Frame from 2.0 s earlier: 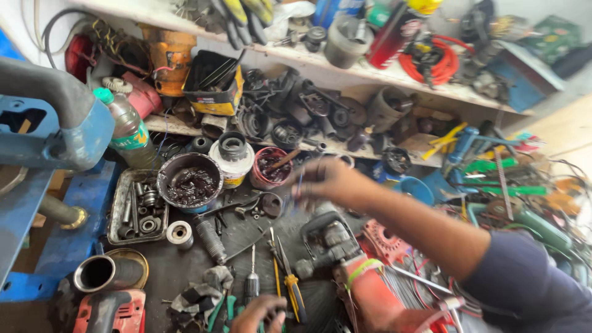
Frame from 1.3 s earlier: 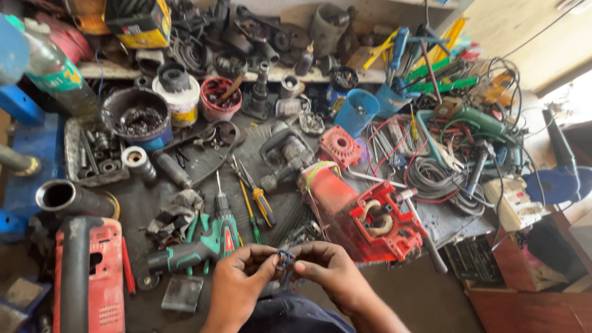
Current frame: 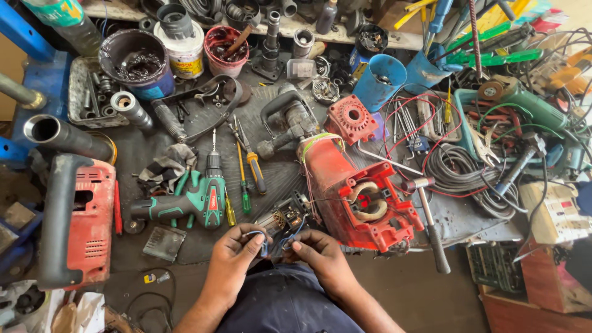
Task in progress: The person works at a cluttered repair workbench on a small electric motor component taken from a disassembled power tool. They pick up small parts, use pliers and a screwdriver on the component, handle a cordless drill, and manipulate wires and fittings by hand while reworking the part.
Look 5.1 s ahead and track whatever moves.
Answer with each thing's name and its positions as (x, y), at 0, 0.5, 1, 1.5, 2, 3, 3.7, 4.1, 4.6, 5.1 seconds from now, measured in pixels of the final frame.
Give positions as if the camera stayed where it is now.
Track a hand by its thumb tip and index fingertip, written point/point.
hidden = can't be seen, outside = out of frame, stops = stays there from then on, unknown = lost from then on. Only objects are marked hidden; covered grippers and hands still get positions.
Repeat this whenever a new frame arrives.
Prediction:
short blue wire: (276, 240) (300, 247) (282, 264) (278, 278) (228, 275) (209, 287) (234, 276) (255, 260) (272, 255) (269, 259)
dirty checkered rag: (168, 168) (168, 168) (168, 168) (168, 168) (168, 168) (168, 168) (168, 168) (168, 168) (159, 157) (146, 155)
left hand: (261, 236)/(265, 232) (242, 217)/(239, 210) (262, 252)/(262, 251) (209, 250)/(218, 246) (221, 283)/(223, 272) (195, 296)/(200, 282) (222, 283)/(222, 275) (246, 258)/(246, 253) (198, 170)/(170, 162) (191, 170)/(170, 148)
right hand: (296, 245)/(291, 246) (304, 258)/(300, 258) (300, 267)/(296, 266) (286, 274)/(287, 270) (237, 281)/(228, 271) (218, 298)/(222, 283) (247, 277)/(246, 276) (264, 265)/(258, 257) (270, 266)/(266, 262) (274, 262)/(271, 258)

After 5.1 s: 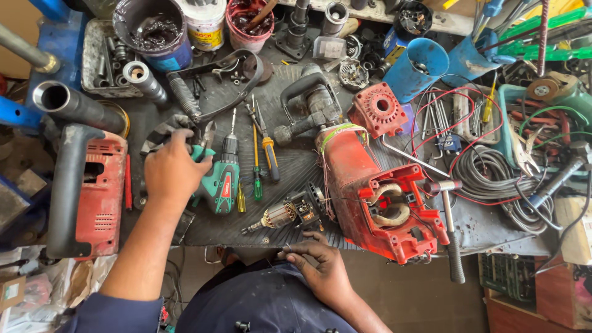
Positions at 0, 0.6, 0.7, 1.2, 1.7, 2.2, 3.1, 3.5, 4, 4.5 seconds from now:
short blue wire: (285, 253) (285, 247) (285, 248) (279, 244) (268, 249) hidden hidden (297, 248) (306, 222) (310, 222)
yellow-handled long-nose pliers: (266, 141) (269, 143) (266, 142) (176, 215) (198, 232) (241, 262) (218, 233) (221, 157) (210, 147) (210, 147)
left hand: (211, 153)/(191, 129) (282, 146)/(261, 145) (274, 142)/(265, 144) (206, 244)/(223, 212) (201, 255)/(202, 235) (236, 278)/(225, 264) (232, 239)/(217, 227) (243, 200)/(237, 173) (292, 220)/(291, 215) (297, 215)/(292, 213)
right hand: (289, 257)/(286, 252) (285, 253)/(281, 250) (285, 255)/(281, 255) (278, 251)/(278, 255) (268, 257)/(267, 259) (263, 268)/(260, 266) (267, 262)/(265, 262) (300, 251)/(302, 244) (316, 235)/(323, 228) (320, 235)/(324, 230)

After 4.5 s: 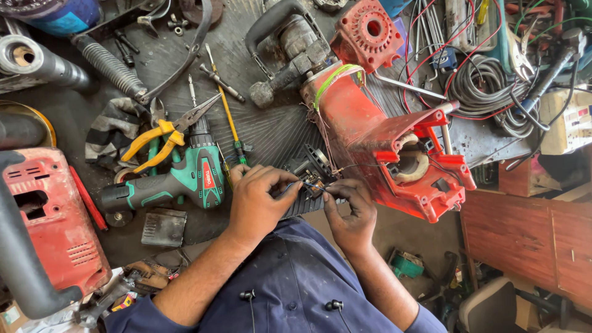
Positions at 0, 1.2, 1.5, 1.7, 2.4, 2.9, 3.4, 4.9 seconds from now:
short blue wire: (314, 186) (295, 229) (286, 239) (284, 233) (319, 229) (323, 223) (324, 232) (332, 245)
yellow-handled long-nose pliers: (173, 130) (173, 130) (173, 130) (173, 127) (153, 169) (238, 242) (315, 243) (277, 236)
left hand: (300, 185)/(294, 183) (276, 231)/(278, 228) (225, 200)/(221, 190) (185, 154)/(154, 111) (171, 167)/(192, 157) (267, 253)/(253, 213) (297, 252)/(300, 225) (295, 235)/(288, 232)
right hand: (327, 195)/(330, 189) (296, 236)/(293, 226) (297, 235)/(293, 221) (294, 232)/(292, 226) (321, 238)/(320, 227) (327, 228)/(324, 227) (329, 231)/(323, 231) (316, 253)/(344, 249)

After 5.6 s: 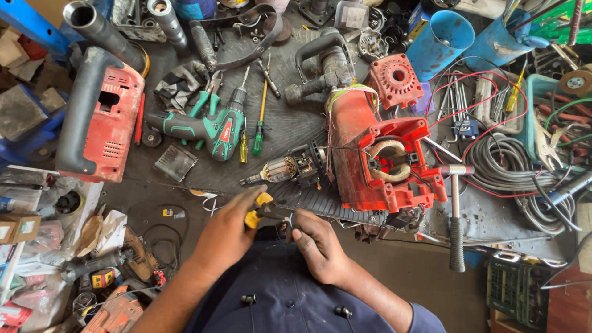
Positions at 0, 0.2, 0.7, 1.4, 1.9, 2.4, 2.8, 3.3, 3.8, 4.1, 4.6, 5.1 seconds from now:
short blue wire: (290, 220) (288, 221) (290, 228) (312, 207) (313, 196) (284, 191) (270, 186) (256, 169) (245, 187) (240, 189) (250, 195) (289, 195)
yellow-handled long-nose pliers: (262, 209) (272, 216) (276, 227) (196, 154) (265, 223) (264, 223) (250, 202) (211, 143) (220, 156) (229, 166) (240, 170) (259, 180)
left hand: (257, 223)/(261, 185) (261, 227)/(268, 186) (282, 236)/(276, 219) (216, 168)/(221, 162) (269, 236)/(271, 222) (268, 236)/(266, 221) (262, 212)/(256, 195) (224, 151)/(235, 158) (236, 177)/(240, 179) (241, 184)/(238, 183) (252, 182)/(249, 172) (260, 189)/(259, 170)
right hand: (294, 232)/(294, 239) (294, 230)/(293, 239) (295, 227)/(290, 233) (312, 223)/(307, 231) (314, 200)/(314, 193) (287, 206)/(289, 206) (272, 198)/(274, 199) (259, 181)/(260, 177) (234, 198)/(243, 181) (232, 202)/(240, 187) (257, 199)/(259, 195) (293, 198)/(287, 198)

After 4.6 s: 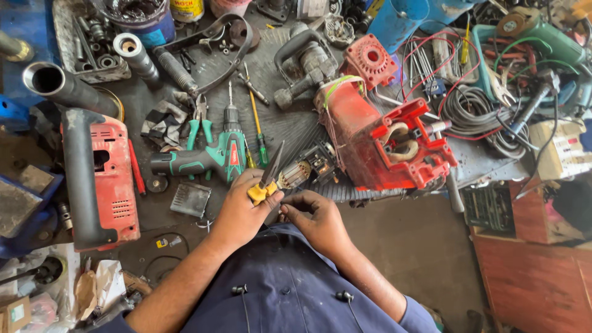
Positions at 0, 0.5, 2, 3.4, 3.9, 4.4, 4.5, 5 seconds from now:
short blue wire: (280, 207) (313, 195) (323, 211) (326, 216) (324, 216) (322, 216) (323, 216) (317, 228)
yellow-handled long-nose pliers: (265, 188) (280, 191) (309, 211) (310, 224) (309, 222) (307, 225) stops
left hand: (281, 195)/(273, 187) (287, 199)/(282, 182) (302, 212)/(308, 191) (308, 216)/(308, 204) (307, 214)/(308, 198) (304, 215)/(304, 203) (302, 217)/(302, 205) (315, 228)/(305, 218)
right hand: (286, 208)/(285, 204) (319, 197)/(312, 198) (329, 218)/(326, 213) (334, 228)/(331, 220) (333, 228)/(331, 222) (332, 231)/(327, 223) (332, 231)/(326, 224) (319, 221)/(320, 224)

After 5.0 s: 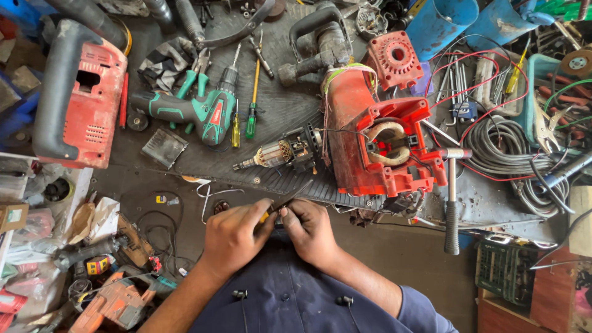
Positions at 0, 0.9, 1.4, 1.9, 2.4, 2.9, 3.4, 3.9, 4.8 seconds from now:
short blue wire: (279, 218) hidden hidden (257, 182) (247, 189) (229, 206) (228, 212) (235, 206) (260, 211)
yellow-handled long-nose pliers: (268, 212) (264, 217) (167, 155) (198, 78) (207, 78) stops
left hand: (274, 217)/(266, 202) (272, 226)/(262, 207) (196, 155)/(179, 153) (208, 111)/(197, 86) (231, 188)/(240, 194) (217, 193)/(224, 190) (192, 218)/(195, 211) (209, 206)/(211, 199) (246, 202)/(246, 199)
right hand: (283, 211)/(285, 216) (285, 218)/(277, 220) (290, 212)/(287, 213) (285, 172)/(275, 166) (257, 194)/(259, 186) (240, 217)/(243, 211) (232, 213)/(237, 207) (238, 218)/(240, 208) (274, 210)/(275, 205)

